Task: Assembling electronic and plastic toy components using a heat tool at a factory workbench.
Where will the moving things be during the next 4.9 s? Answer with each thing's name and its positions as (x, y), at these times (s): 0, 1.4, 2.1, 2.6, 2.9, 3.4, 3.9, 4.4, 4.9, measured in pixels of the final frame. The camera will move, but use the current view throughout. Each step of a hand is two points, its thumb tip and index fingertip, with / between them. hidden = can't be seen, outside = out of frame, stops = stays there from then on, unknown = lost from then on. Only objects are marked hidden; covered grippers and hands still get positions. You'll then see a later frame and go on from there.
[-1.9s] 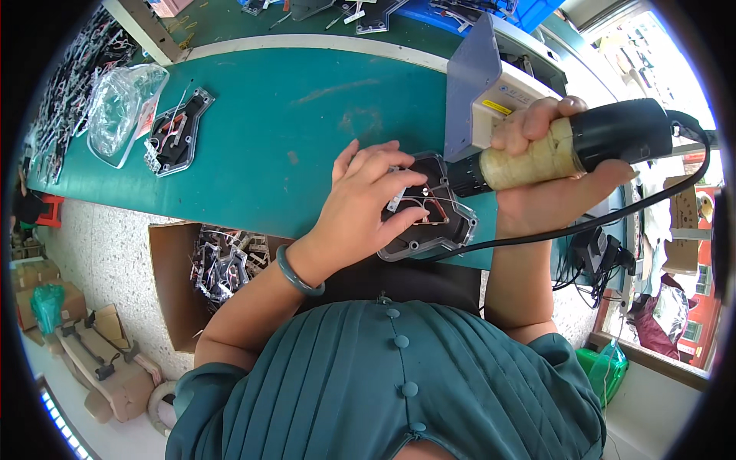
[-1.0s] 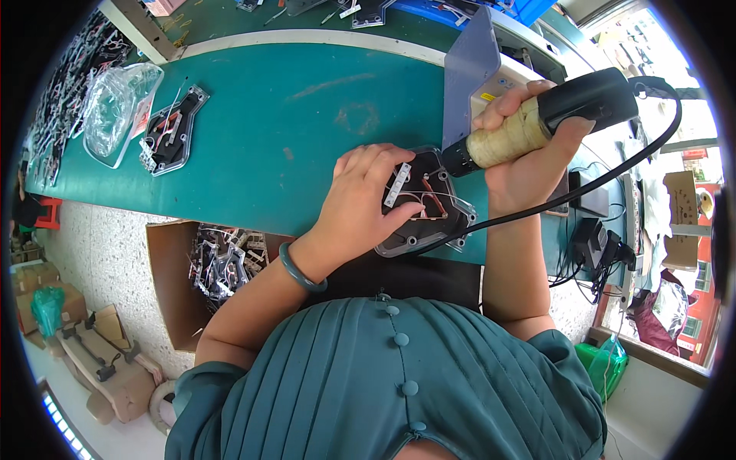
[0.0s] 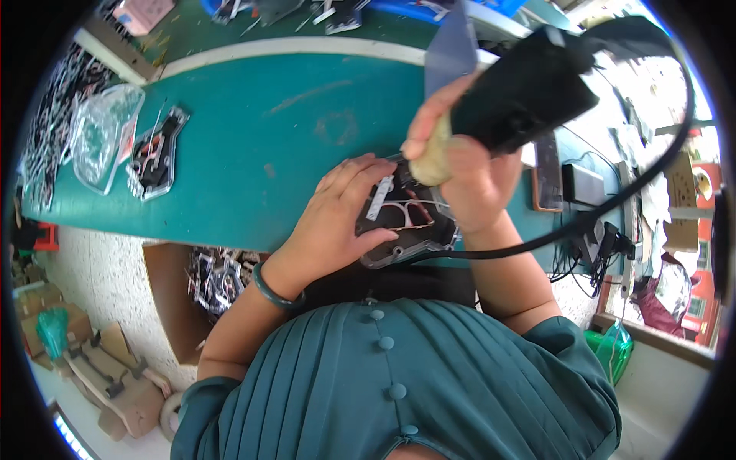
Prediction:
black electric screwdriver with taped grip: (483, 121) (553, 148) (497, 152) (501, 157) (500, 163) (494, 174) (494, 182) (468, 172) (563, 186)
black and clear plastic plate with wires: (403, 214) (403, 206) (401, 208) (401, 208) (400, 208) (399, 207) (399, 211) (393, 209) (336, 205)
left hand: (385, 234)/(390, 166) (381, 227)/(393, 171) (387, 228)/(401, 171) (389, 228)/(401, 172) (389, 229)/(402, 172) (390, 228)/(402, 172) (391, 228)/(402, 173) (389, 227)/(398, 172) (340, 217)/(331, 173)
right hand: (439, 138)/(427, 103) (609, 170)/(541, 100) (563, 173)/(469, 97) (546, 199)/(473, 113) (543, 215)/(454, 112) (516, 244)/(452, 127) (503, 267)/(443, 133) (459, 267)/(420, 144) (595, 236)/(558, 155)

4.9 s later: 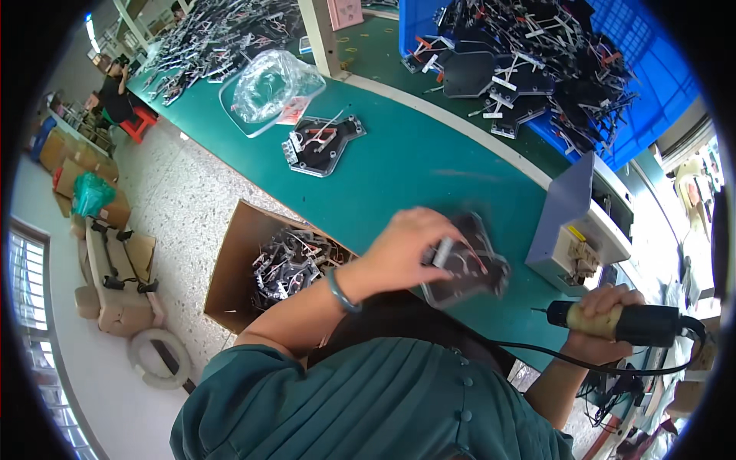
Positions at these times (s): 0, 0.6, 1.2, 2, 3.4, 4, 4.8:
black electric screwdriver with taped grip: (615, 322) (618, 297) (630, 295) (616, 304) (599, 316) stops
black and clear plastic plate with wires: (462, 262) (338, 123) stops
black and clear plastic plate with wires: (468, 72) (468, 72) (457, 49) (460, 182) (466, 258) (457, 283) (462, 277)
left hand: (444, 274)/(459, 237) (320, 121)/(304, 100) (442, 75)/(443, 56) (404, 160)/(408, 141) (433, 251)/(446, 257) (439, 261)/(450, 267) (439, 281)/(468, 232)
right hand: (623, 364)/(622, 296) (604, 326)/(595, 283) (597, 313)/(582, 289) (564, 289)/(578, 267) (450, 312)/(460, 299) (466, 304)/(471, 290) (484, 293)/(489, 286)

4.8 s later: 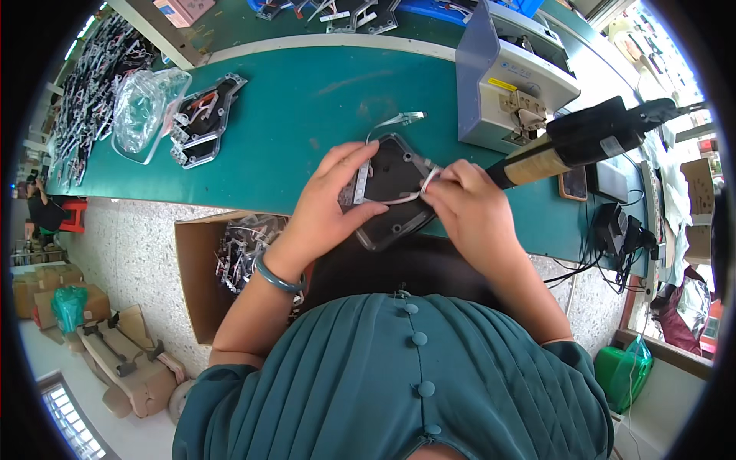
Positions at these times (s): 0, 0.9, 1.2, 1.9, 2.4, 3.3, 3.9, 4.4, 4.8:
left hand: (378, 209)/(379, 145) (373, 179)/(384, 132) unknown
right hand: (431, 198)/(432, 189) (418, 185)/(415, 183) (420, 188)/(416, 184) (414, 191)/(417, 189) (425, 179)/(428, 167) (428, 176)/(427, 174) (430, 171)/(429, 171) (431, 174)/(429, 172) (430, 180)/(430, 176)

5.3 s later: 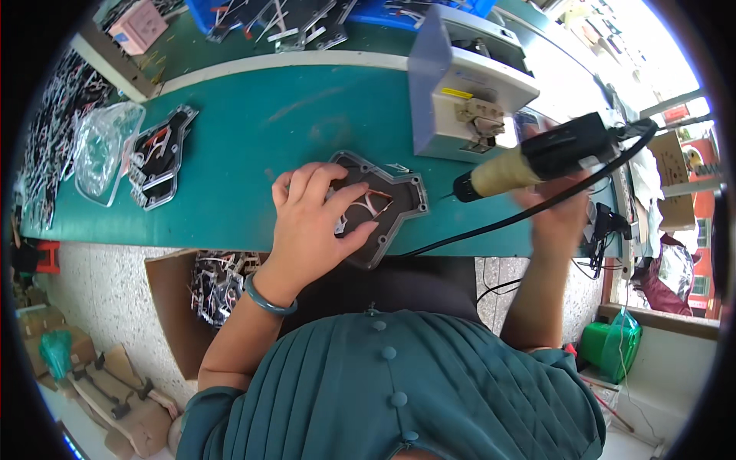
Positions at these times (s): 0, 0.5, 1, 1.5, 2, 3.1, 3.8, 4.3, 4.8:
black electric screwdriver with taped grip: (529, 162) (591, 103) (573, 110) (492, 125) (493, 130) (536, 155) (555, 147) (543, 125) (549, 101)
left hand: (362, 224)/(365, 189) (357, 222)/(359, 187) (363, 220)/(364, 184) (370, 222)/(375, 185) (381, 225)/(387, 195) (406, 219)/(402, 204) (411, 212)/(402, 198) (405, 208)/(412, 154) (332, 171)/(325, 142)
right hand: (516, 183)/(566, 132) (612, 93)/(598, 60) (601, 111)/(564, 61) (526, 128)/(477, 76) (519, 146)/(471, 84) (624, 246)/(539, 88) (658, 222)/(590, 80) (659, 189)/(563, 67) (651, 146)/(556, 49)

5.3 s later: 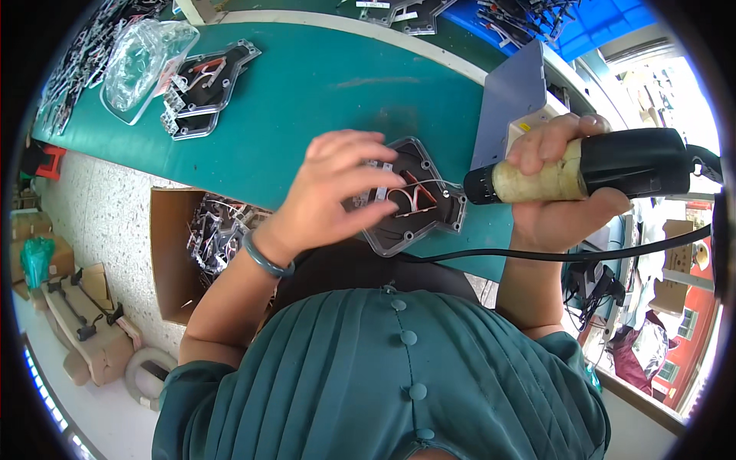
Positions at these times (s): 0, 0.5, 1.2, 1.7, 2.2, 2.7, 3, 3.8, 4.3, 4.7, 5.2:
black electric screwdriver with taped grip: (577, 168) (569, 178) (558, 179) (555, 164) (635, 176) (624, 151) (602, 182) (566, 156) (565, 163) (629, 192) (640, 166)
black and clear plastic plate with wires: (408, 197) (415, 189) (417, 191) (418, 185) (431, 202) (434, 205) (441, 205) (449, 207) (449, 208) (436, 200) (435, 194)
left hand: (384, 198)/(395, 176) (418, 212)/(432, 196) (419, 221)/(437, 206) (414, 217)/(431, 201) (407, 236)/(434, 212) (404, 227)/(419, 189) (411, 228)/(429, 199) (431, 234)/(453, 201) (434, 238)/(455, 205) (414, 223)/(434, 190) (409, 215)/(428, 172)
right hand: (628, 233)/(582, 116) (609, 221)/(572, 125) (582, 214)/(551, 123) (535, 201)/(509, 117) (666, 195)/(650, 142) (648, 154)/(624, 114) (636, 210)/(605, 138) (601, 168)/(565, 120) (534, 166)/(537, 135) (648, 206)/(623, 142) (664, 204)/(635, 122)

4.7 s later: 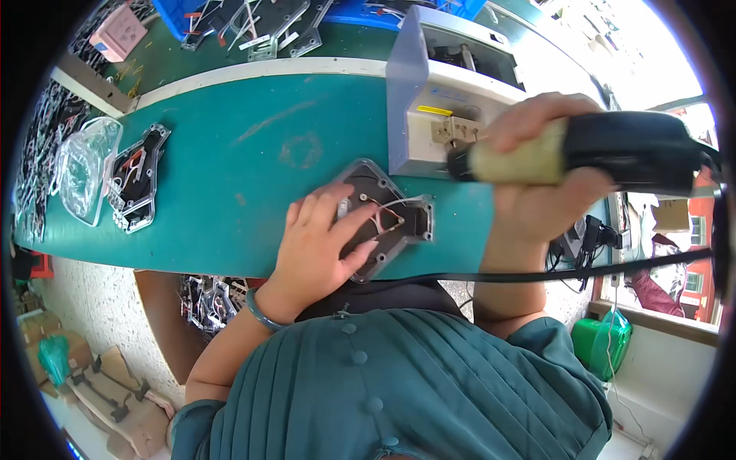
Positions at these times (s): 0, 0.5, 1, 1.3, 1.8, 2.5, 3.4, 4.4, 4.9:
black electric screwdriver with taped grip: (563, 151) (571, 113) (510, 163) (482, 160) (472, 167) (460, 204) (530, 201) (531, 217) (502, 178)
left hand: (366, 244)/(373, 207) (359, 238)/(360, 193) (351, 238)/(367, 184) (357, 237)/(374, 184) (361, 238)/(378, 183) (373, 243)/(387, 186) (386, 240)/(381, 222) (382, 236)/(379, 224) (375, 241)/(384, 187)
right hand: (590, 161)/(543, 93) (615, 148)/(551, 63) (581, 184)/(501, 110) (539, 177)/(467, 114) (532, 193)/(441, 111) (487, 299)/(422, 160) (606, 299)/(547, 131) (603, 321)/(553, 165) (580, 230)/(497, 123)

